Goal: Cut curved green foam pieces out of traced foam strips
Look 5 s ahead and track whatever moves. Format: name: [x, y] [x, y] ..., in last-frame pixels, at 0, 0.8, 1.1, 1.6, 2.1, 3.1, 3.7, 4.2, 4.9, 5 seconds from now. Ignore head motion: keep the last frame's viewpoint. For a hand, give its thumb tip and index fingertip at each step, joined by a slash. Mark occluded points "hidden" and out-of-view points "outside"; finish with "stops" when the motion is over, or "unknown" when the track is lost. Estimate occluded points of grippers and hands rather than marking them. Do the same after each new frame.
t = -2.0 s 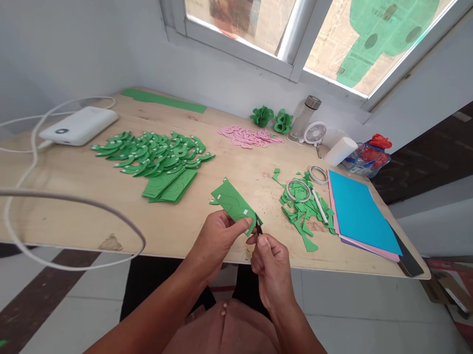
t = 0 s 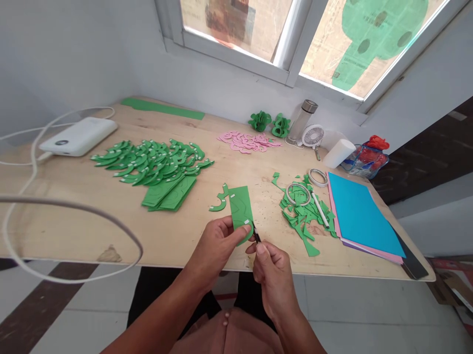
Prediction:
traced green foam strip: [242, 211] [245, 214] [247, 216] [246, 218] [248, 218] [249, 221] [250, 223] [251, 224] [247, 221] [250, 224]
thread snips with blue handles: [257, 237] [257, 238] [258, 236] [258, 239] [259, 241] [260, 242] [261, 243] [262, 243] [273, 234] [275, 232]
left hand: [258, 226]/[257, 235] [257, 227]/[258, 239] [259, 228]/[261, 234] [255, 229]/[255, 234] [256, 228]/[255, 236] [253, 229]/[247, 239] [253, 232]/[246, 243] [255, 232]/[246, 243] [253, 229]/[253, 232] [256, 232]/[259, 232]
right hand: [260, 243]/[248, 256] [259, 247]/[248, 259] [259, 246]/[249, 256] [258, 247]/[249, 258] [259, 248]/[250, 261] [260, 248]/[252, 260] [260, 249]/[253, 262] [261, 249]/[254, 262] [271, 244]/[260, 249] [268, 241]/[262, 241]

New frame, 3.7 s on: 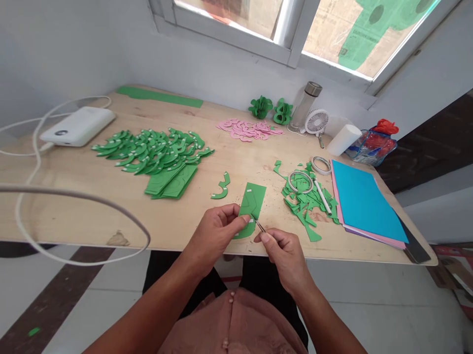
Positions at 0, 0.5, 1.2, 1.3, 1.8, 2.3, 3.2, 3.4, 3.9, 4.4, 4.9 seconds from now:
traced green foam strip: [251, 208] [251, 209] [247, 206] [250, 210] [251, 220] [246, 212] [246, 217] [247, 220] [245, 219] [247, 223] [247, 226]
thread snips with blue handles: [262, 228] [263, 228] [274, 220] [276, 217] [275, 218] [278, 229] [266, 236] [267, 238] hidden hidden hidden
left hand: [254, 217]/[246, 228] [255, 217]/[246, 227] [253, 214]/[254, 217] [256, 217]/[259, 217] [253, 218]/[248, 227] [248, 210]/[241, 220] [248, 217]/[246, 225] [248, 217]/[246, 227] [250, 219]/[249, 224] [254, 224]/[251, 230] [254, 226]/[251, 233]
right hand: [261, 233]/[255, 246] [261, 234]/[255, 246] [272, 229]/[261, 234] [269, 226]/[263, 226] [263, 224]/[264, 231] [275, 237]/[268, 232] [272, 237]/[261, 254] [272, 237]/[260, 254] [270, 241]/[257, 253] [270, 244]/[254, 252] unknown

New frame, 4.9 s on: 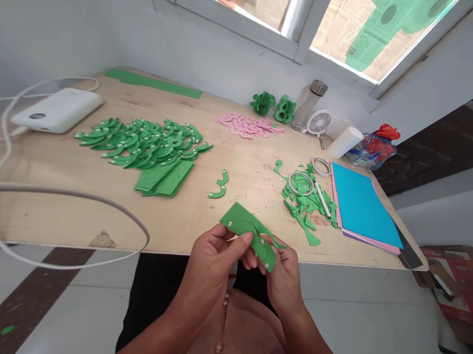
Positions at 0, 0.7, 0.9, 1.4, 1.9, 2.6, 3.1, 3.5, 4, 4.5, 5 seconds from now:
traced green foam strip: [250, 232] [253, 229] [251, 229] [252, 228] [253, 228] [252, 227] [250, 229] [247, 232] [242, 235] [240, 238] [241, 239]
thread snips with blue handles: hidden [262, 253] [262, 253] [262, 254] [262, 252] [263, 251] [259, 229] [257, 230] [255, 236] stops
left hand: [258, 233]/[254, 241] [257, 230]/[253, 234] [258, 230]/[251, 238] [258, 230]/[253, 235] [258, 230]/[253, 237] [256, 229]/[253, 232] [254, 230]/[250, 233] [252, 232]/[248, 237] [246, 230]/[239, 240] [248, 226]/[240, 237] [249, 227]/[241, 236]

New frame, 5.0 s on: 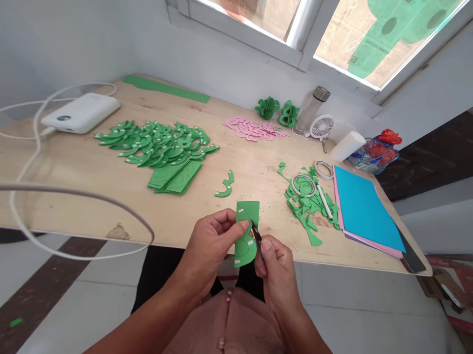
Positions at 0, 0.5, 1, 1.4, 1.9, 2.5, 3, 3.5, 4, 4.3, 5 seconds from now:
traced green foam strip: [246, 233] [246, 235] [247, 239] [244, 238] [248, 241] [247, 241] [247, 241] [245, 242] [244, 244] [240, 248] [235, 251]
right hand: [262, 239]/[260, 262] [262, 240]/[260, 264] [263, 241]/[259, 263] [263, 242]/[251, 257] [265, 238]/[254, 258] [264, 239]/[256, 259] [262, 239]/[254, 259] [262, 236]/[254, 258] [262, 237]/[249, 251] [261, 238]/[252, 257] [260, 239]/[246, 253]

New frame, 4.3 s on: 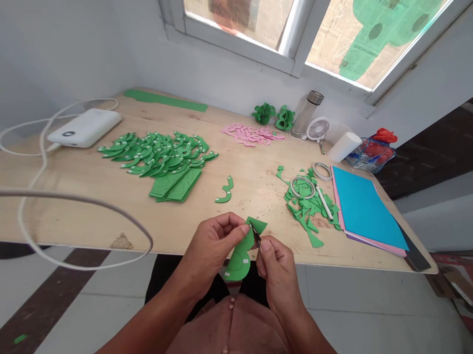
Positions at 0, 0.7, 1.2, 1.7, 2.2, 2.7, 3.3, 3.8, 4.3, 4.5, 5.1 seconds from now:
traced green foam strip: [241, 252] [235, 255] [233, 256] [243, 224] [254, 220] [253, 204] [253, 202] [250, 201] [253, 211] [253, 209] [260, 203]
thread snips with blue handles: [258, 238] [256, 240] [257, 239] [273, 226] [277, 223] [277, 207] [274, 215] [273, 218] [282, 210] stops
left hand: [253, 225]/[247, 235] [251, 227]/[245, 237] [254, 228]/[247, 235] [247, 202]/[242, 207] [258, 214]/[251, 219] [260, 205]/[254, 213] [261, 199]/[253, 195] [262, 198]/[256, 193] [258, 201]/[260, 197] [261, 202]/[264, 199] [271, 201]/[273, 198]
right hand: [262, 241]/[253, 260] [260, 242]/[247, 257] [259, 240]/[247, 254] [274, 232]/[261, 236] [264, 227]/[266, 234] [267, 209]/[266, 217] [266, 214]/[264, 219] [263, 218]/[262, 223] [276, 212]/[268, 220] [276, 211]/[267, 221] [272, 213]/[269, 226]

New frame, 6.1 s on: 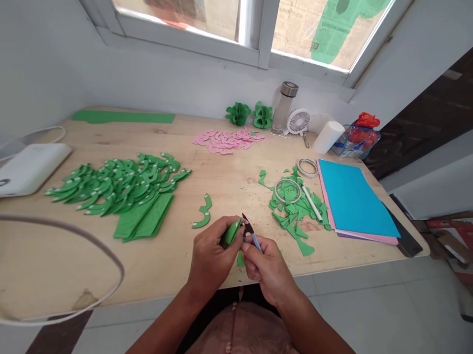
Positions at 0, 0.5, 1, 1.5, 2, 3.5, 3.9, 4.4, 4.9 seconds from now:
traced green foam strip: [232, 233] [230, 233] [227, 237] [222, 234] [230, 234] [233, 242] [234, 242] [231, 246] [231, 242]
thread snips with blue handles: [252, 234] [250, 235] [251, 232] [267, 231] [272, 226] [261, 225] [261, 224] [260, 225] [253, 229]
left hand: [241, 230]/[245, 227] [238, 228]/[242, 230] [238, 229]/[239, 233] [247, 231]/[241, 238] [248, 232]/[245, 226] [246, 238]/[245, 230] [246, 241]/[246, 229] [239, 239]/[240, 239] [237, 234]/[239, 235]
right hand: [240, 243]/[248, 255] [239, 244]/[246, 256] [241, 241]/[245, 252] [252, 236]/[250, 239] [256, 233]/[257, 238] [242, 235]/[245, 231] [243, 234]/[247, 229] [244, 231]/[247, 230] [241, 233]/[240, 234]

